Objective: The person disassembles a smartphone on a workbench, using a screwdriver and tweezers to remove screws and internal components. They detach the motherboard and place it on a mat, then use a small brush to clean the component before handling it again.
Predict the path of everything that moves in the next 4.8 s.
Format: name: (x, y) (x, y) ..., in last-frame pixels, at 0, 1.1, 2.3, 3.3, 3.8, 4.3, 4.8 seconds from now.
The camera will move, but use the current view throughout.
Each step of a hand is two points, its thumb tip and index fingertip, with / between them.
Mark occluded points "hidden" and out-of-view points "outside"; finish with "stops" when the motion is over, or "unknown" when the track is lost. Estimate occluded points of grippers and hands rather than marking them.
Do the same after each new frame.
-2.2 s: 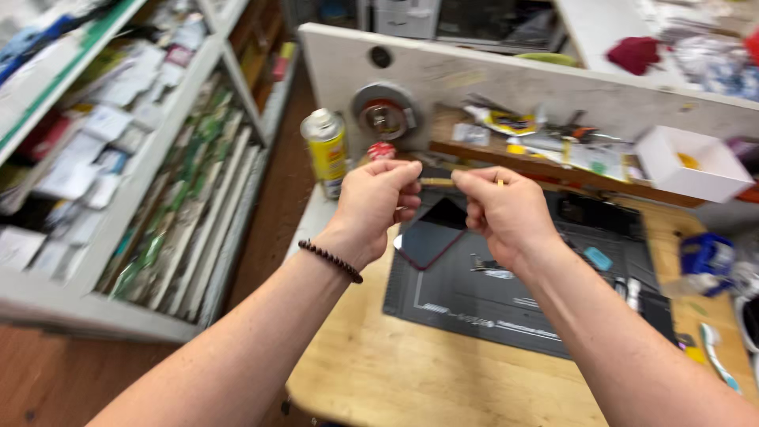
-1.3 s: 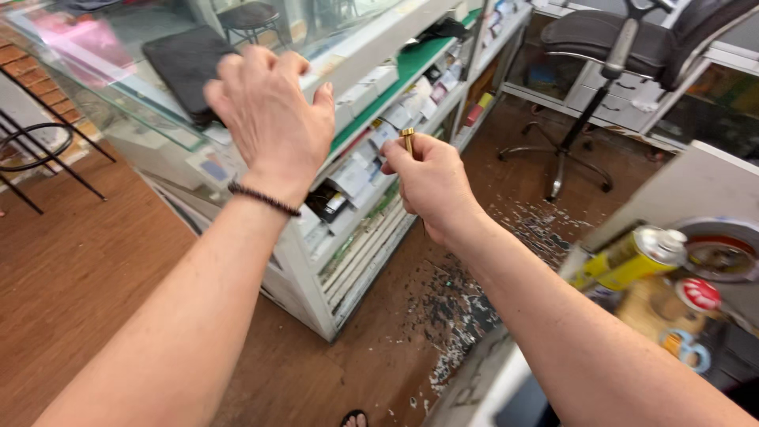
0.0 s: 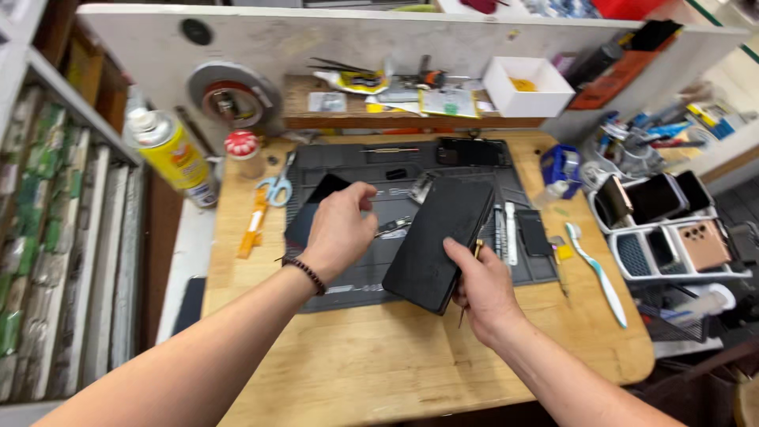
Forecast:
gold precision screwdriver: (473, 263) (422, 287) (456, 226) (443, 212) (436, 215) (422, 217) (421, 215)
black rectangular pad: (439, 243) (396, 253) (409, 238) stops
phone motherboard: (394, 227) (402, 186) (394, 242) (414, 233) (415, 230) (415, 235) hidden
left hand: (374, 216)/(372, 194) (394, 168)/(412, 173) (373, 212)/(379, 202) (416, 240)/(411, 228) stops
right hand: (449, 242)/(453, 254) (402, 292)/(419, 317) (449, 213)/(453, 208) (445, 203)/(442, 193) (444, 202)/(440, 192) (432, 203)/(425, 193) (419, 199)/(411, 185)

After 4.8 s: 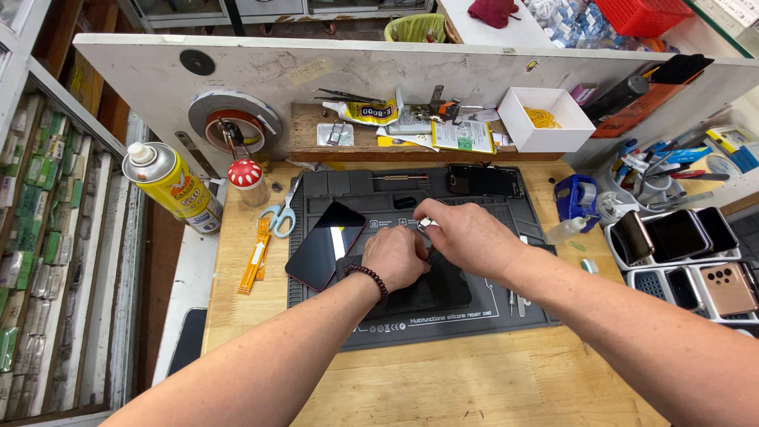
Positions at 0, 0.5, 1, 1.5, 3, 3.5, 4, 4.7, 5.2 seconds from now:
gold precision screwdriver: (429, 247) (429, 246) hidden hidden (467, 291) stops
phone motherboard: hidden hidden hidden hidden (433, 243) (433, 244) (431, 248) (434, 251) (435, 267)
left hand: (424, 269)/(422, 259) (426, 271)/(423, 261) (427, 273)/(421, 261) (428, 274)/(421, 261) (428, 212)/(442, 207) (429, 212)/(443, 217) (428, 217)/(440, 225) (430, 219)/(449, 219) (449, 247)/(450, 238)
right hand: (428, 230)/(420, 214) (433, 232)/(418, 218) (434, 227)/(419, 212) (432, 228)/(409, 211) (468, 306)/(474, 292) stops

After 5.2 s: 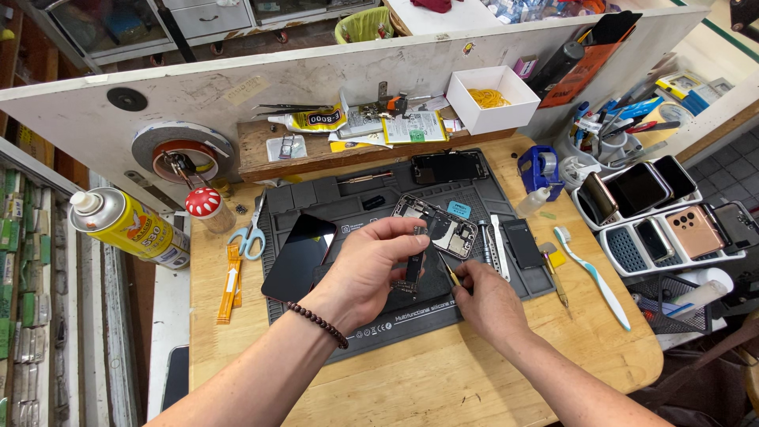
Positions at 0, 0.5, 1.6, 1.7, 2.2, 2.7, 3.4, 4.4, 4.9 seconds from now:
phone motherboard: (414, 261) (405, 269) (396, 272) (395, 271) (392, 271) (394, 270) (421, 260) (412, 267) (411, 268)
left hand: (423, 239)/(424, 230) (407, 239)/(408, 231) (390, 244)/(399, 243) (391, 243)/(400, 242) (391, 245)/(398, 240) (396, 244)/(404, 237) (414, 227)/(419, 216) (408, 235)/(414, 227) (407, 238)/(414, 230)

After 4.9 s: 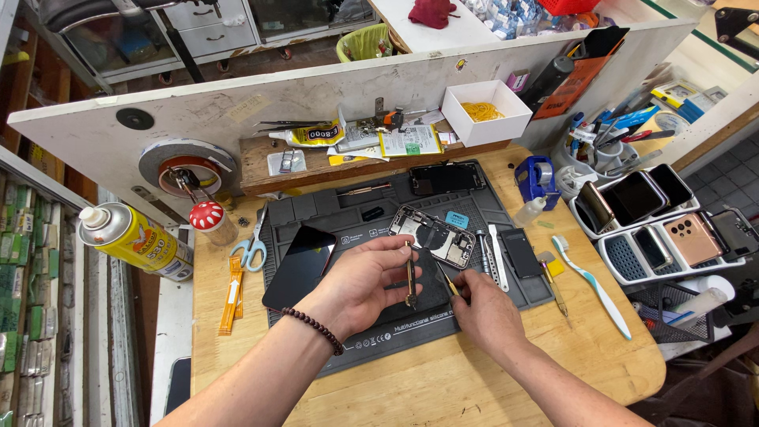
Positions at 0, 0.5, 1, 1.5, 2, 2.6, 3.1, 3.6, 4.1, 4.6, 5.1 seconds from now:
gold precision screwdriver: (453, 288) (452, 287) (452, 288) (451, 289) (449, 287) (449, 286) (446, 285) (444, 284) (449, 285) (448, 250) (507, 222)
phone motherboard: (410, 279) (400, 272) (394, 277) (394, 279) (390, 280) (390, 283) (394, 281) (386, 285) (390, 287) (420, 276) (476, 265)
left hand: (406, 249)/(413, 241) (394, 245)/(408, 238) (391, 249)/(402, 245) (391, 252)/(403, 249) (385, 252)/(396, 251) (388, 255)/(399, 253) (388, 251)/(401, 252) (383, 257)/(394, 255) (386, 258)/(397, 257) (417, 249)/(429, 250) (475, 229)/(482, 226)
right hand: (455, 300)/(460, 286) (455, 301)/(459, 285) (453, 301)/(458, 285) (452, 301)/(457, 285) (451, 301)/(456, 285) (454, 295)/(455, 285) (450, 295)/(451, 281) (445, 298)/(450, 281) (454, 295)/(456, 284) (453, 261)/(448, 254) (496, 228)/(488, 224)

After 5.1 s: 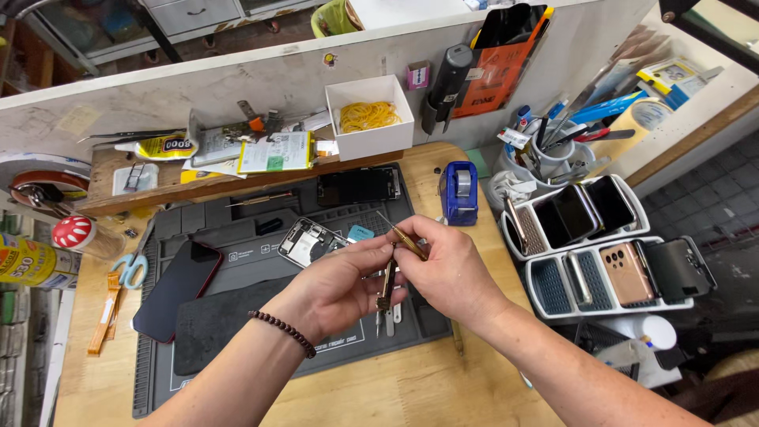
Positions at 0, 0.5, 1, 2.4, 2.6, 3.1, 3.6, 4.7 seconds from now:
gold precision screwdriver: (409, 243) (450, 201) (458, 209) (369, 267) (348, 286) (345, 311) (356, 331) (356, 331)
phone motherboard: (387, 285) (419, 252) (420, 256) (346, 300) (292, 298) hidden hidden (247, 322)
left hand: (386, 246)/(402, 240) (406, 227)/(413, 220) (410, 234)/(413, 230) (358, 268)/(367, 264) (321, 268)/(329, 271) (299, 310)/(308, 295) (294, 356)/(316, 264) (570, 323)/(572, 324)
right hand: (396, 250)/(392, 244) (422, 224)/(414, 213) (420, 228)/(417, 220) (375, 265)/(377, 253) (373, 290)/(374, 272) (384, 314)/(380, 295) (362, 282)/(363, 224) (608, 324)/(612, 320)

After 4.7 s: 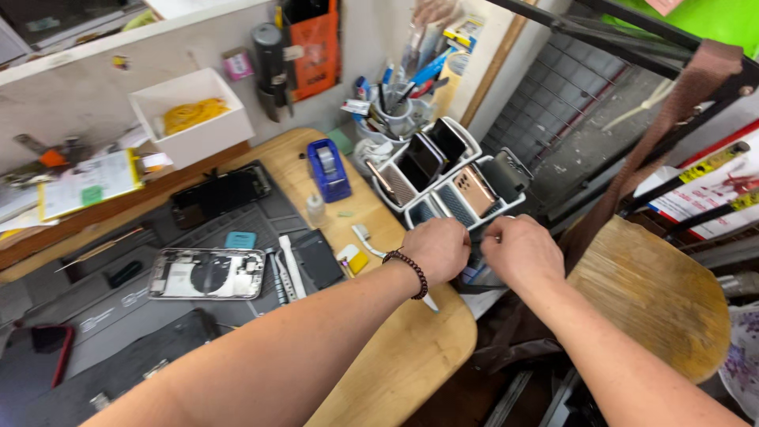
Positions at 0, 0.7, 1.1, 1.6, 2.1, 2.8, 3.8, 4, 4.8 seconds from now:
black mesh pen holder: (477, 267) (487, 265) (491, 270) (388, 250) (251, 271) (374, 223) (390, 222) (390, 225) (399, 228)
white and teal toothbrush: (391, 263) (391, 263) (391, 263) (391, 263) (391, 263) (389, 285) (383, 295) stops
left hand: (461, 250)/(463, 250) (465, 263)/(456, 266) (466, 274)/(461, 271) (376, 233)/(376, 235) (264, 241)/(270, 235) (352, 218)/(358, 212) (371, 205)/(364, 208) (372, 210)/(369, 209) (391, 222)/(380, 215)
right hand: (488, 238)/(490, 234) (490, 262)/(491, 241) (491, 267)/(494, 243) (389, 194)/(406, 130) (325, 236)/(319, 155) (393, 277)/(385, 258) (410, 214)/(410, 189) (398, 204)/(407, 186) (409, 219)/(404, 202)

